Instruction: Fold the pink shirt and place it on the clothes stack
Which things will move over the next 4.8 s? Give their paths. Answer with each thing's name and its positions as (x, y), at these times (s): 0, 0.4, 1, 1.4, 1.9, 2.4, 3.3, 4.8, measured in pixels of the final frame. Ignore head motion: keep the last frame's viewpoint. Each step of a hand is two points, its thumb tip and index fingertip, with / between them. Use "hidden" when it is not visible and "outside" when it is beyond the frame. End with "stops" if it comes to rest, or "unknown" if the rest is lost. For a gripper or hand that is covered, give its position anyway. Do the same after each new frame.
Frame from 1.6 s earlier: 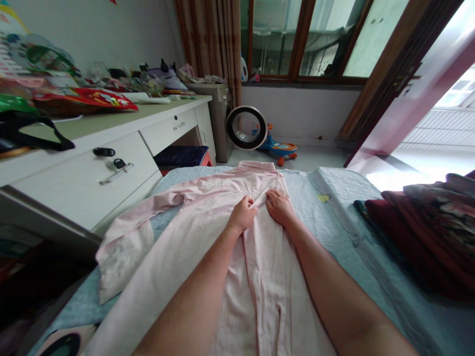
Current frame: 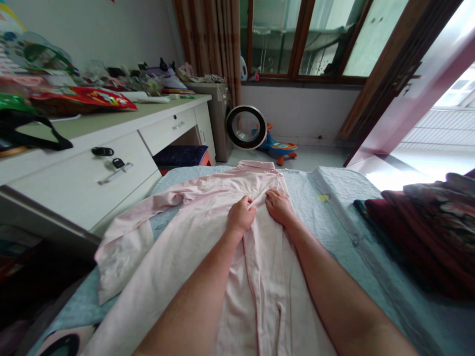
pink shirt: (226, 257) (226, 258) (226, 259) (227, 259) (227, 258) (227, 259) (227, 259) (222, 244)
left hand: (252, 207)/(253, 204) (253, 206)/(254, 203) (255, 203)/(254, 204) (254, 206)/(256, 202) (256, 207)/(256, 202) (254, 206)/(256, 203) (253, 208)/(252, 206) (259, 210)/(263, 210)

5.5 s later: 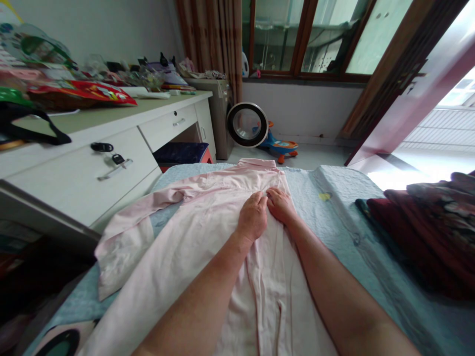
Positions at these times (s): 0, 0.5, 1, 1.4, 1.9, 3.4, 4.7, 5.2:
left hand: (262, 208)/(267, 200) (272, 219)/(264, 202) stops
right hand: (268, 198)/(264, 193) (268, 198)/(265, 192) (268, 197)/(273, 189) (273, 196)/(280, 188) (267, 197)/(266, 190) (289, 194)/(288, 192) (267, 187)/(271, 181) (272, 185)/(282, 180)

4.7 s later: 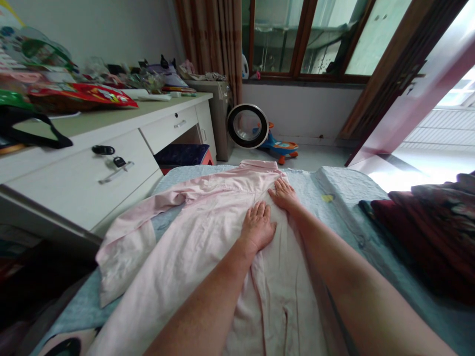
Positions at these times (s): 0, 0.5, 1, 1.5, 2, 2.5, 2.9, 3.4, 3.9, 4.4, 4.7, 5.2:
pink shirt: (226, 242) (226, 243) (227, 244) (227, 243) (227, 240) (229, 241) (230, 242) (229, 245) (228, 247) (228, 257) (228, 262) (227, 264)
left hand: (275, 223)/(269, 206) (275, 223)/(266, 206) (273, 221)/(265, 206) (271, 220)/(262, 204) (270, 214)/(269, 202) (275, 223)/(271, 209) (274, 223)/(271, 208) (271, 222)/(272, 209) (270, 223)/(272, 214) (285, 288)/(275, 259) (285, 311)/(278, 274) (286, 311)/(278, 274)
right hand: (269, 189)/(273, 183) (274, 187)/(284, 181) (282, 196)/(281, 187) (277, 214)/(281, 202) (289, 210)/(284, 198) (279, 218)/(282, 205) (280, 220)/(282, 207) (293, 238)/(289, 220) (294, 265)/(293, 244) (296, 263)/(293, 245) (297, 269)/(293, 250) (296, 292)/(288, 266)

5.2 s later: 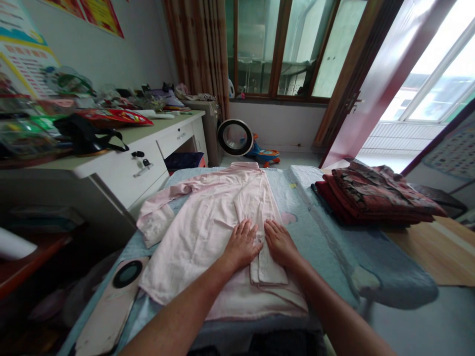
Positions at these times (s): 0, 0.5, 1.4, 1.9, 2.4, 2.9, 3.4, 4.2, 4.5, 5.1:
left hand: (261, 244)/(257, 226) (260, 244)/(257, 227) (260, 244)/(257, 227) (267, 270)/(265, 245) (266, 271)/(264, 246) (267, 272)/(264, 246) (267, 272)/(260, 245) (229, 252)/(230, 237) (211, 242)/(213, 232) (212, 191)/(214, 188)
right hand: (268, 234)/(263, 224) (272, 244)/(273, 229) (277, 257)/(274, 241) (277, 256)/(274, 242) (275, 264)/(271, 247) (283, 258)/(278, 251) (267, 246)/(264, 234) (246, 227)/(243, 224) (230, 211)/(227, 208) (226, 204)/(226, 200)

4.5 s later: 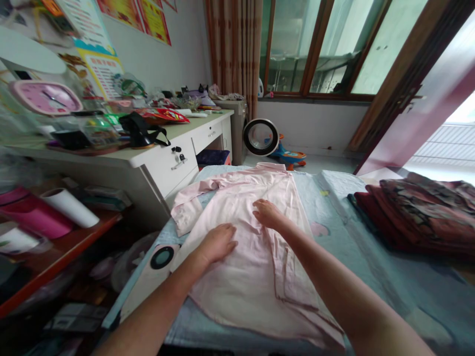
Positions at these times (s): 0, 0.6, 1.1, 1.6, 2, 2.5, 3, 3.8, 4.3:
pink shirt: (246, 227) (245, 224) (244, 220) stops
left hand: (236, 241)/(237, 231) (238, 190)/(240, 186) (237, 180)/(236, 180) (236, 174)/(235, 171) (235, 171)/(235, 169) (250, 179)/(249, 176) (251, 174)/(246, 174) (249, 178)/(245, 174) (248, 184)/(245, 178)
right hand: (255, 212)/(253, 209) (252, 204)/(250, 200) stops

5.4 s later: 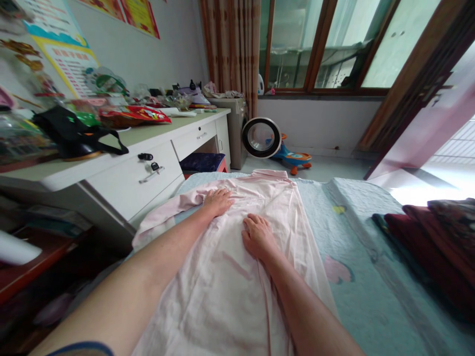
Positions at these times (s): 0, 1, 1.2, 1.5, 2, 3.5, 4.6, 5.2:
pink shirt: (236, 247) (231, 258) (231, 261) (230, 262) (231, 266) (238, 272) (267, 284) (260, 281)
left hand: (233, 201)/(233, 194) (180, 244)/(185, 231) (171, 244)/(169, 228) (160, 244)/(159, 231) (165, 235)/(165, 217) (158, 307)/(169, 302) (205, 348)/(214, 345) (202, 352)/(212, 343)
right hand: (245, 231)/(243, 224) (252, 225)/(252, 224) (252, 226)/(251, 224) (246, 235)/(247, 230) (207, 248)/(211, 234) (230, 235)/(223, 234) (290, 261)/(298, 239) (294, 262)/(294, 248)

